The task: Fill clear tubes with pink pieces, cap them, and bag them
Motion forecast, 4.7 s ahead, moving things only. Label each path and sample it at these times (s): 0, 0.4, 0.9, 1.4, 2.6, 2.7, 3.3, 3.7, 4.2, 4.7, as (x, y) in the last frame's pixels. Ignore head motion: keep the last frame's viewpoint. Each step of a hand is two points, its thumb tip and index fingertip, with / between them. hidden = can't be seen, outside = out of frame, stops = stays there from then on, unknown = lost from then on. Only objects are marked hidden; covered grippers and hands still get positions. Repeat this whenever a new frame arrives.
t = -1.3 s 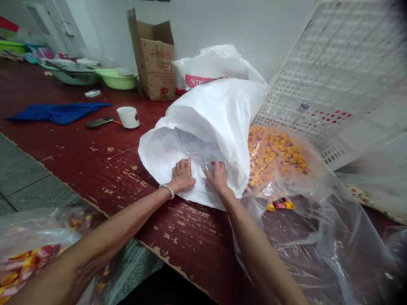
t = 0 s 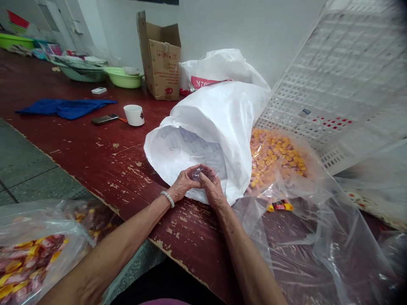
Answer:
bunch of clear tubes: (197, 175) (199, 177) (192, 185) (201, 182) (206, 194) (206, 193) (206, 204) (214, 215) (219, 225) (216, 216)
pink piece with yellow cap: hidden hidden hidden hidden hidden hidden (282, 206) (261, 227) (235, 235) (227, 220)
left hand: (207, 185)/(206, 168) (202, 182)/(205, 172) (197, 177)/(199, 179) (205, 192)/(209, 174) (211, 200)/(213, 189) (211, 201)/(211, 188) (218, 218)/(212, 200) (223, 231)/(221, 212) (230, 247)/(228, 227) (229, 236)/(224, 219)
right hand: (201, 175)/(201, 167) (202, 181)/(203, 172) (199, 188)/(189, 179) (201, 178)/(206, 173) (195, 203)/(212, 178) (195, 202)/(213, 178) (286, 211)/(280, 205) (267, 231)/(260, 222) (230, 261)/(240, 232) (287, 209)/(284, 204)

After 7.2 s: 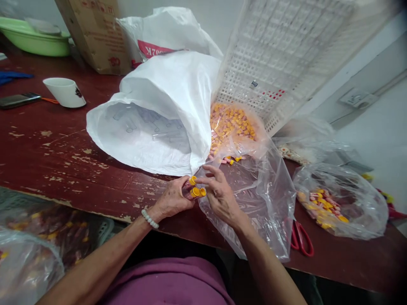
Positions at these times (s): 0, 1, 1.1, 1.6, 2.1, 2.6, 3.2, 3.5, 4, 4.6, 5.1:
bunch of clear tubes: (190, 190) (193, 189) (192, 189) (186, 184) (193, 188) (190, 191) (178, 196) (142, 209) outside hidden hidden
pink piece with yellow cap: (202, 193) (203, 193) (203, 193) (195, 186) (203, 192) hidden hidden hidden hidden hidden hidden
pink piece with yellow cap: (194, 193) (195, 193) (195, 192) (188, 185) (196, 190) hidden hidden hidden hidden hidden hidden
pink piece with yellow cap: (191, 181) (202, 183) (201, 183) (191, 179) hidden hidden hidden hidden hidden hidden hidden
pink piece with yellow cap: hidden (193, 181) (192, 181) (184, 176) (194, 180) hidden hidden hidden hidden hidden hidden
pink piece with yellow cap: hidden hidden (229, 161) (230, 159) (207, 182) (189, 186) hidden hidden hidden hidden hidden
left hand: (193, 199)/(193, 190) (198, 203)/(198, 189) (198, 203)/(197, 189) (195, 197)/(192, 185) (196, 200)/(198, 188) (197, 202)/(197, 192) (191, 208)/(187, 200) (155, 224)/(150, 213) outside (40, 185)/(37, 178) (160, 140)/(164, 136)
right hand: (215, 187)/(201, 179) (207, 185)/(208, 177) (207, 187)/(205, 181) (230, 161)/(229, 160) (213, 185)/(207, 177) (190, 203)/(188, 191) (180, 207)/(182, 182) (143, 233)/(149, 191) (144, 230)/(142, 210) (174, 162)/(168, 155) (186, 144)/(181, 134)

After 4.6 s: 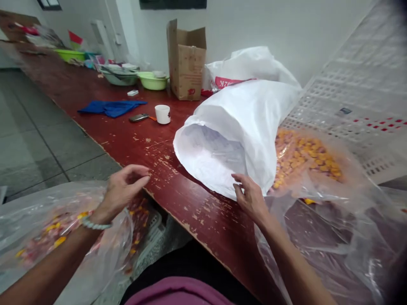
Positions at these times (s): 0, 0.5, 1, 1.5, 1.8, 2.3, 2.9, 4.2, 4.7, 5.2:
bunch of clear tubes: hidden hidden hidden hidden (225, 157) (218, 165) (208, 168) (205, 158) (202, 159) (212, 174)
left hand: (150, 179)/(148, 172) (219, 157)/(223, 155) (222, 149)/(228, 147) (222, 152)/(228, 153) (222, 159)/(223, 156) (223, 170)/(220, 164) (216, 171)/(219, 162) (209, 156)/(211, 152) (209, 162)/(206, 152) (217, 176)/(217, 167)
right hand: (236, 185)/(230, 176) (244, 166)/(240, 155) (239, 166)/(234, 160) (239, 166)/(236, 160) (238, 168)/(233, 163) (223, 170)/(221, 164) (251, 178)/(249, 172) (218, 144)/(219, 143) (214, 164)/(214, 159) (218, 178)/(216, 160)

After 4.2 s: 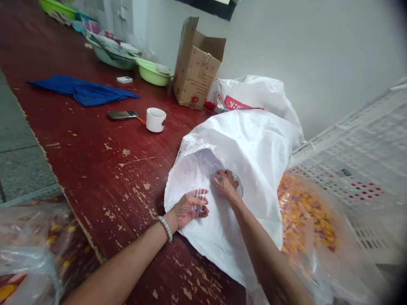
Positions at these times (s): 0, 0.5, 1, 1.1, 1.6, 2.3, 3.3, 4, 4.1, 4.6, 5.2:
bunch of clear tubes: (198, 202) (196, 208) (208, 246) (211, 245) (227, 269) (220, 276) (223, 276) outside outside outside outside
left hand: (205, 204)/(207, 192) (205, 219)/(202, 197) (217, 258)/(215, 230) (220, 271)/(215, 233) outside/(236, 262) (235, 300)/(226, 262) (241, 301)/(227, 259) outside outside outside outside
right hand: (214, 176)/(216, 173) (210, 218)/(210, 208) (216, 255)/(217, 223) (217, 255)/(223, 223) (254, 265)/(240, 234) outside/(312, 297) (297, 275)/(297, 264) outside outside outside (299, 303)/(293, 292)

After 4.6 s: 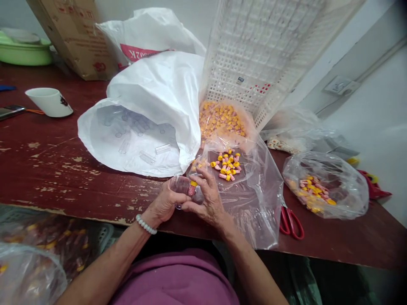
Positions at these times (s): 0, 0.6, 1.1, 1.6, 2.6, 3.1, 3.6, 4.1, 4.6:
pink piece with yellow cap: (192, 187) (189, 188) (186, 187) (189, 188) (197, 194) (192, 188) stops
pink piece with yellow cap: hidden (222, 162) (329, 174) hidden hidden hidden hidden hidden hidden
pink piece with yellow cap: hidden hidden (228, 175) (228, 176) (191, 187) (184, 183) (184, 187) (184, 190) (182, 190)
pink piece with yellow cap: hidden hidden hidden hidden (233, 175) (231, 171) (192, 184) (185, 182) (184, 181)
left hand: (192, 200)/(191, 186) (190, 197)/(184, 181) (191, 195)/(186, 182) (193, 197)/(184, 181) (195, 202)/(190, 188) (194, 198)/(187, 184) (199, 204)/(193, 187) (191, 199)/(185, 184) (192, 197)/(186, 184)
right hand: (185, 202)/(189, 178) (217, 165)/(217, 163) (323, 166)/(332, 163) (224, 177)/(222, 176) (214, 187)/(203, 179) (231, 174)/(232, 170) (195, 188)/(197, 184) (204, 186)/(201, 179) (234, 171)/(232, 164)

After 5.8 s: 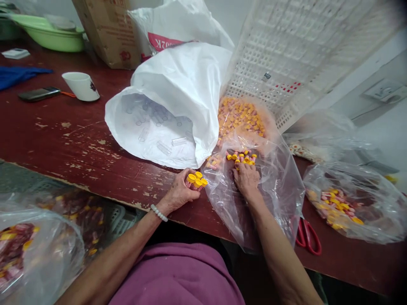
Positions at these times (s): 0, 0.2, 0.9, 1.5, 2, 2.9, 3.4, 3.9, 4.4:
bunch of clear tubes: (195, 182) (199, 185) (201, 187) (134, 211) outside hidden hidden hidden hidden
pink piece with yellow cap: (238, 164) (234, 164) (201, 180) hidden hidden hidden hidden hidden hidden
clear plastic tube: (163, 148) (163, 148) (163, 148) (163, 148) (163, 148) (163, 148) (163, 148) (165, 146) (156, 141)
left hand: (201, 193)/(197, 178) (203, 194)/(202, 180) (203, 202)/(204, 186) (147, 229)/(143, 217) outside (108, 147)/(125, 142) (139, 134)/(146, 136) (159, 147)/(166, 149) (160, 147)/(157, 140)
right hand: (235, 168)/(237, 167) (233, 166)/(230, 164) (218, 192)/(200, 181) (125, 253)/(127, 197) (114, 239)/(101, 220) (184, 146)/(176, 138) (184, 142)/(179, 139) (185, 143)/(183, 139) (177, 147)/(172, 140)

